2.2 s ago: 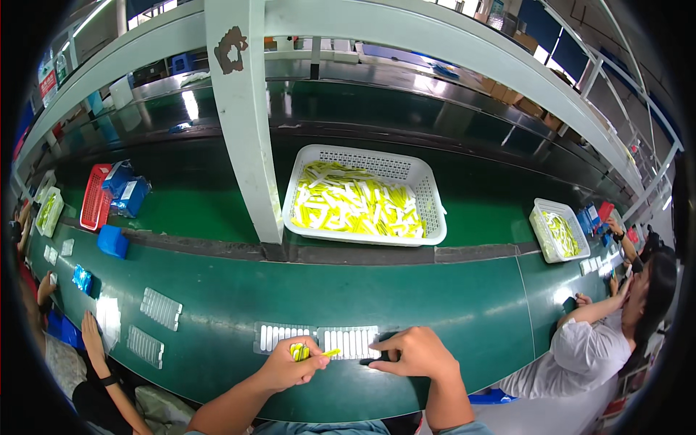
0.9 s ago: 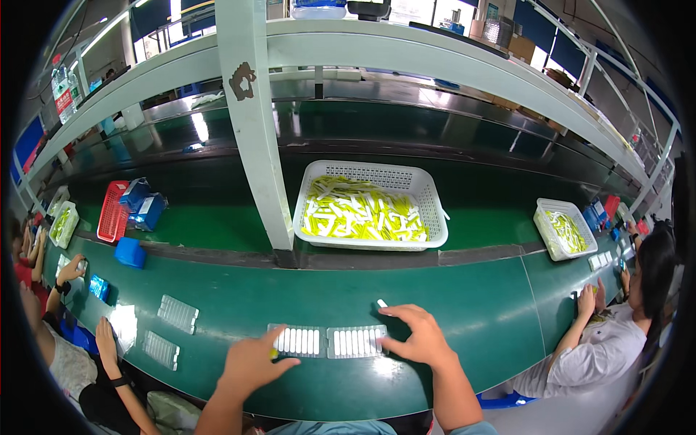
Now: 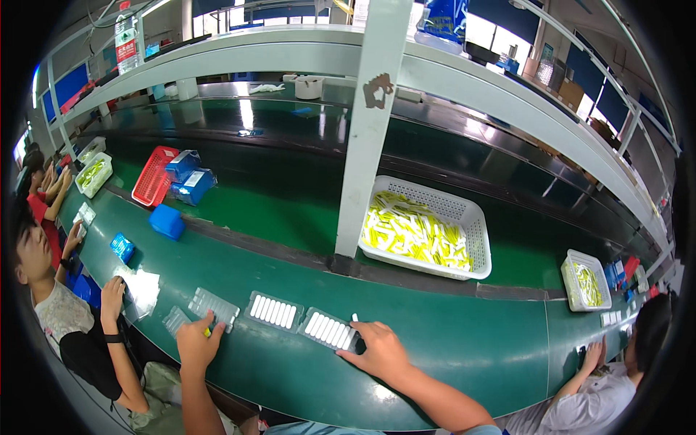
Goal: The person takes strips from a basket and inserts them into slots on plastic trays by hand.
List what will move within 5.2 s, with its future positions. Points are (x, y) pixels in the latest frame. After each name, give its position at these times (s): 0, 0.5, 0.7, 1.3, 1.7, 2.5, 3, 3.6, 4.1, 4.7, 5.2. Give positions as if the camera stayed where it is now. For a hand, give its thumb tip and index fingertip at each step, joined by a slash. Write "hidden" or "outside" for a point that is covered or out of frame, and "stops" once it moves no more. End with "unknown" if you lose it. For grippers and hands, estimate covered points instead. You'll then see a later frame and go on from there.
bunch of yellow and white strips: (207, 332) (266, 371) (312, 373) (253, 358) (324, 350) (336, 353) (336, 350) (338, 353) (343, 356) (345, 355) (345, 361)
clear tray filled with white strips: (273, 311) (240, 292) (234, 290) (234, 290) (234, 290) (234, 290) (234, 290) (234, 290) hidden hidden hidden
clear tray filled with white strips: (328, 330) (288, 312) (275, 304) stops
clear slotted plastic tray: (214, 308) (270, 343) (305, 345) (383, 367) (399, 363) (399, 356) stops
clear slotted plastic tray: (177, 322) (177, 322) (177, 322) (279, 369) (342, 357) (347, 350) stops
yellow and white strip: (355, 319) (310, 296) (300, 277) (392, 347) (407, 346) (404, 336) (391, 357) (386, 350) stops
left hand: (222, 326)/(210, 316) (282, 367)/(268, 349) (324, 375)/(311, 353) (286, 377)/(261, 345) (349, 361)/(321, 335) (347, 354)/(363, 348) (345, 357)/(361, 345) (351, 363)/(364, 349) (354, 368)/(367, 359) (354, 368)/(369, 357) (353, 371)/(369, 364)
right hand: (341, 352)/(354, 326) (300, 328)/(309, 300) (293, 323)/(301, 286) (400, 382)/(392, 355) (410, 382)/(406, 355) (415, 338)/(409, 336) (396, 356)/(395, 353) (386, 352)/(388, 331) (401, 348)/(403, 343) (390, 369)/(388, 362) (411, 346)/(410, 346)

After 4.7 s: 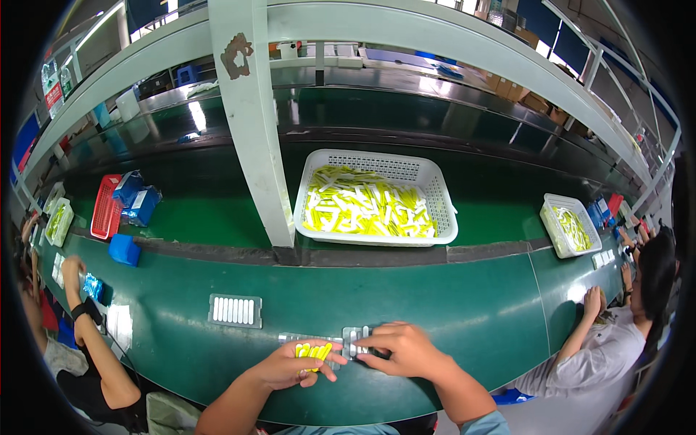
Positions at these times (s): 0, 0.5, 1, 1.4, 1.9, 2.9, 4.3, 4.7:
bunch of yellow and white strips: (312, 352) (313, 359) (316, 362) (317, 364) (311, 359) (314, 364) (341, 368) (348, 373)
yellow and white strip: (364, 337) (376, 337) (365, 340) (373, 321) hidden hidden hidden hidden
left hand: (324, 365)/(339, 350) (324, 368)/(341, 357) (326, 371)/(344, 358) (329, 370)/(346, 363) (324, 363)/(339, 353) (324, 367)/(331, 365) (351, 367)/(355, 351) (356, 370)/(363, 354)
right hand: (362, 361)/(359, 352) (381, 332)/(380, 332) (354, 345)/(356, 335) (380, 322)/(381, 323) (381, 364)/(378, 358) (390, 333)/(396, 333) (372, 335)/(371, 331) (369, 340)/(365, 320)

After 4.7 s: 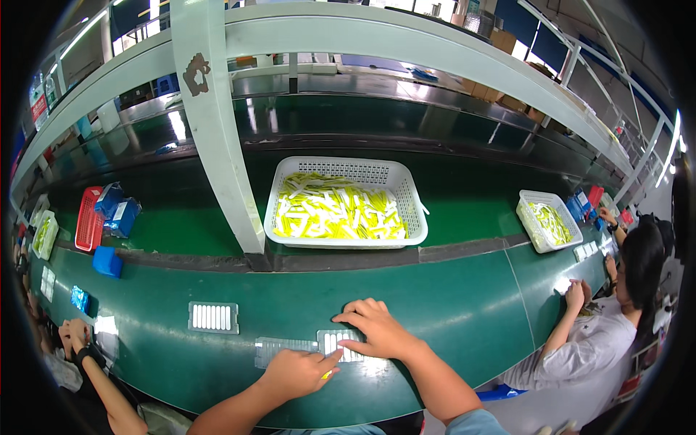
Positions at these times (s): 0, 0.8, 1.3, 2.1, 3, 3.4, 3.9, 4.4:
bunch of yellow and white strips: (326, 375) (300, 351) (301, 350) (312, 361) (305, 353) (321, 364) (325, 358) (319, 352)
left hand: (334, 372)/(340, 356) (311, 355)/(325, 343) (316, 358)/(329, 348) (324, 363)/(342, 352) (316, 359)/(335, 345) (333, 368)/(352, 359) (331, 362)/(348, 356) (328, 355)/(341, 355)
right hand: (345, 342)/(340, 323) (348, 337)/(346, 319) (350, 337)/(346, 322) (331, 353)/(326, 343) (368, 367)/(363, 354) (337, 361)/(334, 350) (348, 349)/(350, 349) (358, 342)/(358, 341)

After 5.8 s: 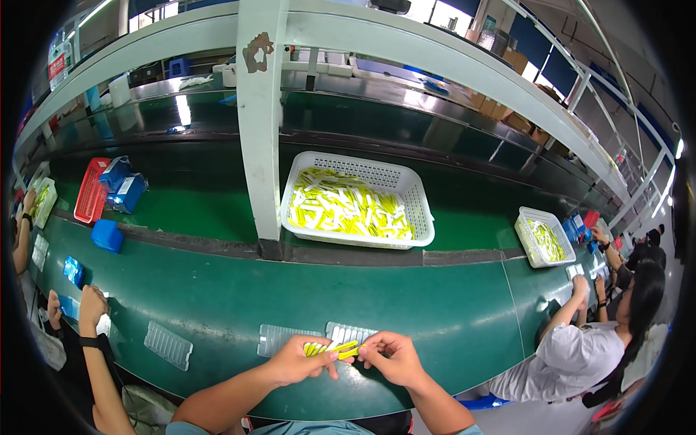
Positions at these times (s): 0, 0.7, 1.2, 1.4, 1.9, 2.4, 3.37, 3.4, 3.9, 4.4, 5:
bunch of yellow and white strips: (324, 350) (322, 348) (319, 356) (309, 353) (324, 355) (332, 340) (249, 315) (249, 315) (157, 336) (187, 354) (205, 358)
clear slotted plastic tray: (353, 339) (353, 339) (353, 339) (353, 339) (353, 339) (353, 339) (353, 339) (353, 339) (359, 344) (342, 306) (297, 311)
clear slotted plastic tray: (169, 345) (169, 345) (169, 345) (169, 345) (169, 345) (169, 345) (169, 345) (169, 345) (171, 348) (194, 341) (201, 340)
yellow and white strip: (349, 352) (373, 346) (372, 353) (359, 363) (349, 362) (367, 339) hidden hidden hidden hidden hidden
left hand: (336, 355)/(345, 354) (331, 353)/(338, 355) (323, 373)/(327, 371) (313, 366)/(316, 367) (347, 364)/(348, 367) (352, 344)/(346, 343) (267, 316)/(263, 309) (267, 316)/(262, 309) (173, 341)/(161, 319) (207, 356)/(184, 336) (222, 352)/(200, 336)
right hand: (362, 349)/(362, 348) (383, 342)/(378, 341) (381, 344)/(375, 344) (366, 349)/(364, 352) (357, 357)/(353, 356) (366, 334)/(365, 334) (366, 345)/(375, 305) (366, 344)/(377, 303) (375, 358)/(378, 309) (363, 328)/(363, 292) (310, 328)/(295, 311)

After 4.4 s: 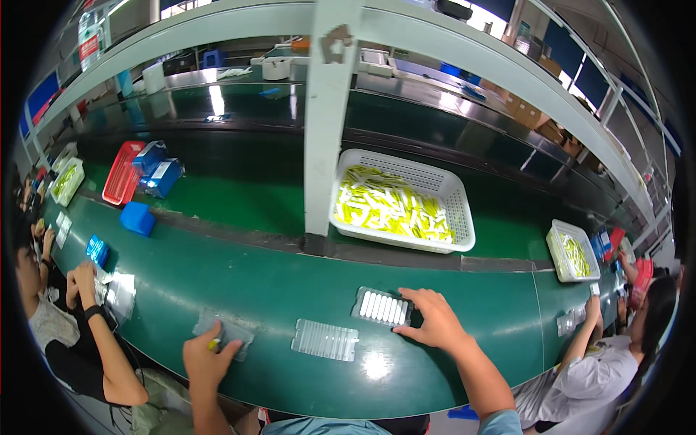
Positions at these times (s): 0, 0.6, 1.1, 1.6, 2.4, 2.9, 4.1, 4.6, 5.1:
bunch of yellow and white strips: (214, 344) (234, 349) (233, 350) (232, 349) (237, 351) (215, 355) (320, 369) (293, 331) (298, 371)
clear slotted plastic tray: (382, 307) (335, 308) (336, 308) (338, 308) (276, 293) (205, 283) hidden hidden hidden
clear slotted plastic tray: (325, 340) (325, 340) (325, 340) (325, 340) (325, 340) (325, 340) (427, 350) (445, 339) (445, 339)
clear slotted plastic tray: (224, 332) (233, 331) (234, 332) (234, 332) (236, 331) (239, 332) (360, 347) (388, 343) (393, 340)
clear slotted plastic tray: hidden hidden hidden hidden (132, 306) (132, 306) (303, 344) (328, 339) (328, 339)
left hand: (235, 347)/(213, 325) (252, 344)/(231, 327) (252, 343)/(231, 325) (251, 344)/(230, 326) (254, 344)/(234, 327) (230, 344)/(214, 329) (335, 369)/(320, 351) (306, 340)/(320, 338) (309, 375)/(325, 370)
right hand: (399, 330)/(403, 293) (346, 326)/(334, 308) (349, 330)/(336, 311) (354, 328)/(340, 308) (303, 312)/(292, 270) (246, 320)/(239, 276) (370, 374)/(377, 356) (392, 360)/(404, 344) (320, 369)/(315, 354)

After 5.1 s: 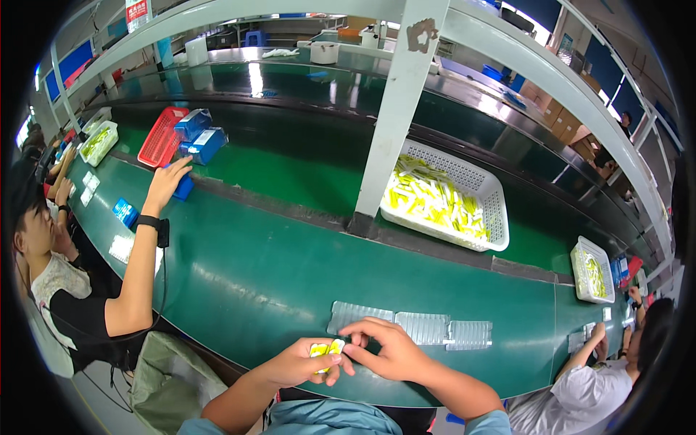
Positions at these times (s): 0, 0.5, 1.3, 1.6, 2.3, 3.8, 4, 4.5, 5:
bunch of yellow and white strips: (325, 350) (320, 356) (330, 349) (319, 350) (312, 337) (304, 341) (313, 346) (309, 343) (307, 344)
yellow and white strip: hidden hidden hidden hidden hidden (345, 324) (331, 346) (342, 317) (342, 311)
left hand: (337, 355)/(352, 351) (329, 357)/(339, 355) (337, 345)/(347, 334) (330, 335)/(340, 348) (327, 331)/(333, 342) (318, 344)/(326, 338) (321, 343)/(331, 336) (320, 342)/(325, 336) (321, 345)/(324, 340)
right hand: (350, 350)/(347, 334) (339, 355)/(341, 352) (345, 352)/(344, 348) (352, 352)/(346, 346) (343, 341)/(340, 335) (354, 318)/(351, 319) (339, 335)/(336, 335) (347, 317)/(342, 305) (336, 337)/(334, 327)

